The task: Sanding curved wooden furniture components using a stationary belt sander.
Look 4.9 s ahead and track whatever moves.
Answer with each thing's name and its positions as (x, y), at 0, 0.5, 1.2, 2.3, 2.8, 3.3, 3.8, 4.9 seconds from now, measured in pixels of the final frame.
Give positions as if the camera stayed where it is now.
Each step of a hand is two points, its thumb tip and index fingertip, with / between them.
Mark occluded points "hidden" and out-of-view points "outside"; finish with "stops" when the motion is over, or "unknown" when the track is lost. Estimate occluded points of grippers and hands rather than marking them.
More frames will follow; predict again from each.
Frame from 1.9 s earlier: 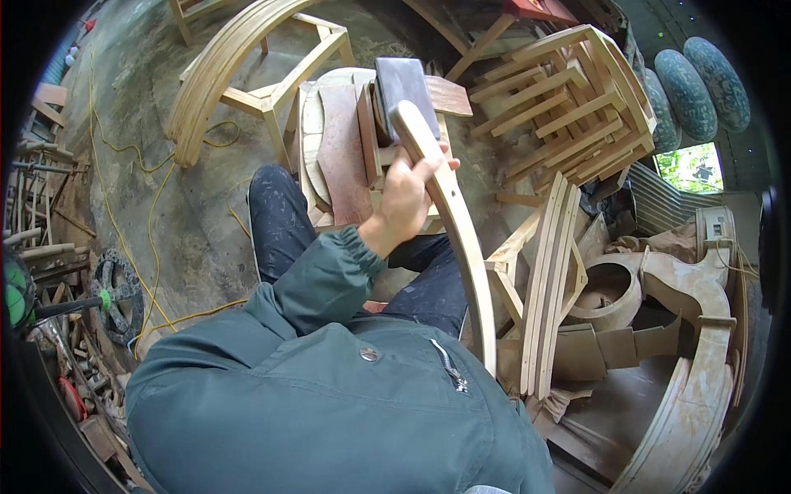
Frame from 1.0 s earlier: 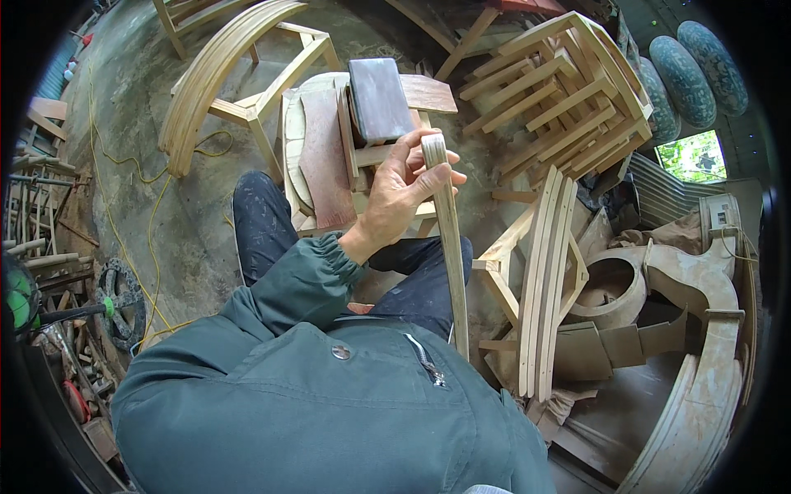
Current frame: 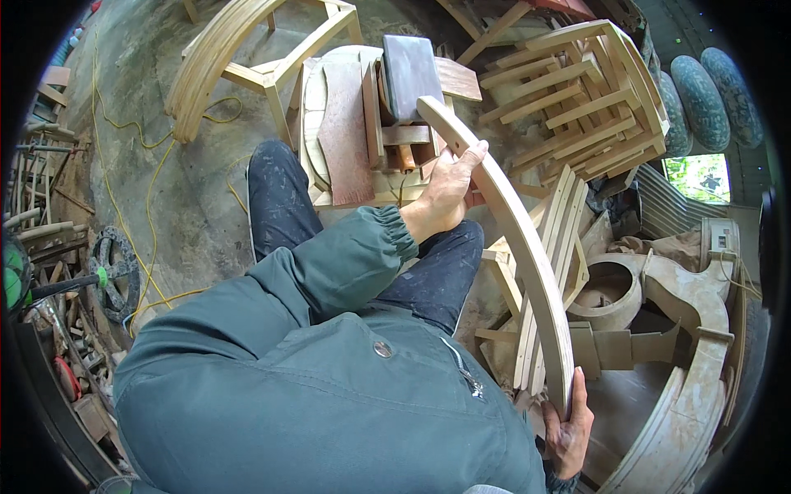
curved wooden rail: (525, 241) (493, 194) (473, 173) (558, 167) (578, 49) (534, 2) (468, 10) outside
left hand: (479, 143)/(479, 147) (465, 113)/(466, 126) (473, 145)/(447, 123) (493, 117)/(499, 96) (513, 66)/(503, 59) (492, 75)/(477, 62) outside outside
right hand: (548, 407)/(579, 366) (503, 350)/(535, 318) (472, 303)/(502, 271) (603, 359)/(632, 286) unknown

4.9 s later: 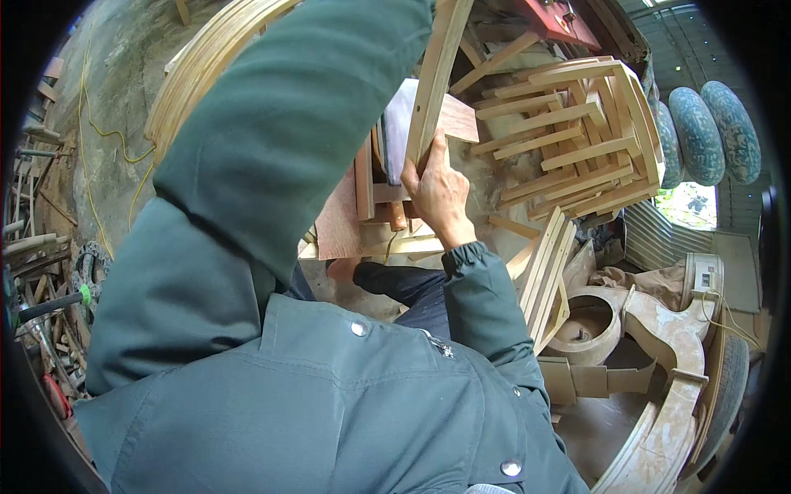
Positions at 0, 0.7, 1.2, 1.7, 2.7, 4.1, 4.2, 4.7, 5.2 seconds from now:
curved wooden rail: (450, 19) (449, 39) (426, 109) (426, 181) (409, 146) (499, 342) (494, 325) (480, 249) (462, 231)
left hand: outside outside (441, 38)/outside (433, 101)/(405, 49) (399, 41)/(354, 6) (518, 357)/(528, 333) (504, 314)/(513, 318) (484, 203)/(461, 150) (468, 199)/(462, 181)
right hand: (410, 166)/(443, 128) (416, 177)/(446, 138) (415, 265)/(439, 229) (440, 361)/(456, 336) (435, 356)/(451, 326) (478, 384)/(489, 384) (480, 383)/(493, 383) (469, 348)/(501, 320) (462, 348)/(490, 308)

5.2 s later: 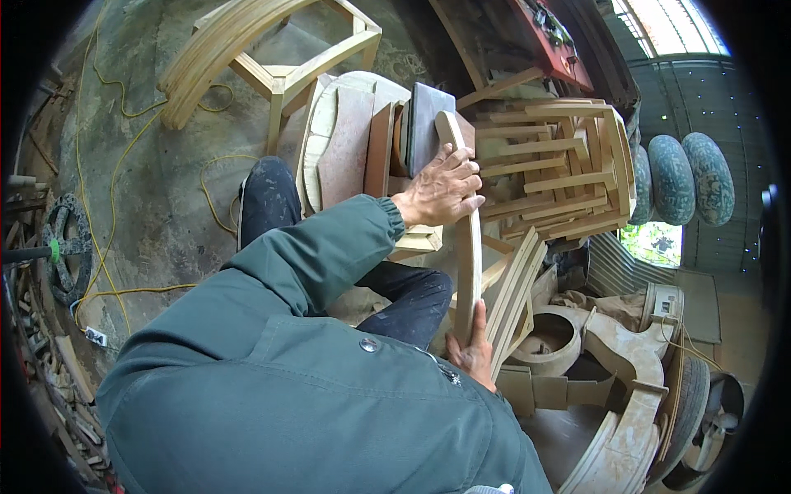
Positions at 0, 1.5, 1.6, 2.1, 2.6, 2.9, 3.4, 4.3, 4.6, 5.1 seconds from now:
curved wooden rail: (468, 228) (576, 206) (595, 229) (561, 298) (496, 268) (528, 302) (593, 169) (568, 230) (595, 332) (560, 345)
left hand: (479, 201)/(475, 186) (529, 220)/(529, 195) (542, 236)/(547, 213) (527, 229)/(534, 220) (463, 202)/(477, 177) (481, 235)/(487, 209) (564, 198)/(523, 165) (490, 290)/(485, 274) (455, 255)/(449, 238) (523, 359)/(554, 301)
right hand: (453, 338)/(483, 301) (681, 274)/(666, 231) (695, 302)/(691, 258) (614, 373)/(633, 335) (502, 305)/(516, 301) (543, 344)/(560, 331) (701, 146)/(687, 131) (539, 287)/(543, 279) (648, 349)/(650, 327) (584, 328)/(578, 331)

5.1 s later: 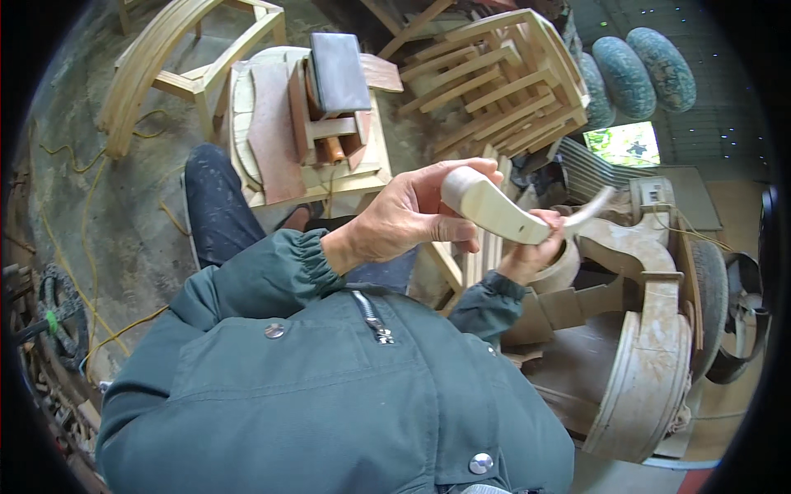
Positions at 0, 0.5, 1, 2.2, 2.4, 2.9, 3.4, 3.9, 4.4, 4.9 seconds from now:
curved wooden rail: (534, 230) (515, 215) (516, 230) (517, 228) (521, 233) (532, 229) (495, 137) (411, 164) (398, 154) (374, 165)
left hand: (469, 230)/(489, 162) (481, 205)/(499, 189) (376, 184)/(400, 197) (473, 238)/(493, 200) (463, 225)/(482, 204) (371, 190)/(389, 197) (362, 160)/(361, 148) (402, 117)/(414, 110) (419, 141)/(407, 122) outside/(358, 18)
right hand: (563, 218)/(558, 222) (521, 209)/(517, 214) (558, 223)/(558, 218) (534, 223)/(530, 224) (538, 227)/(535, 227) (556, 217)/(563, 209) (464, 248)/(472, 233) (437, 305)/(410, 313) (417, 307)/(396, 321) (423, 302)/(398, 312)

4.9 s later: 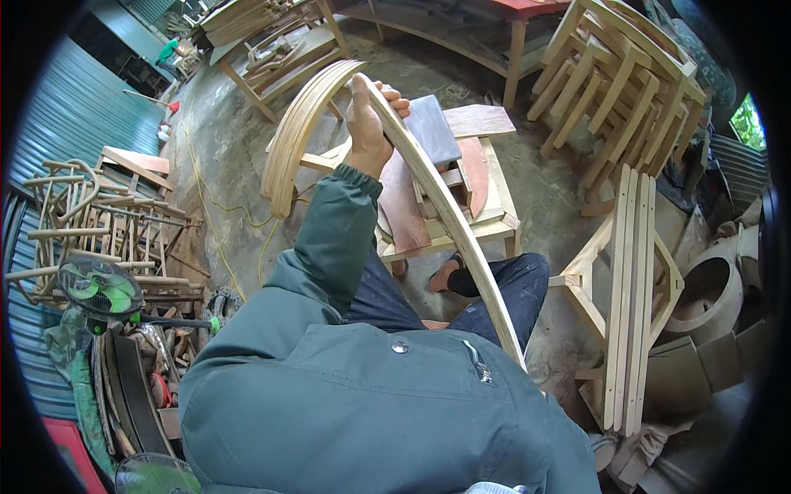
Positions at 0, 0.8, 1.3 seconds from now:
curved wooden rail: (447, 207) (499, 227) (487, 195)
left hand: (360, 82)/(384, 89) (466, 135)/(433, 117) (446, 115)/(425, 99)
right hand: (539, 351)/(517, 361) (535, 377)/(547, 352) (521, 342)/(534, 317)

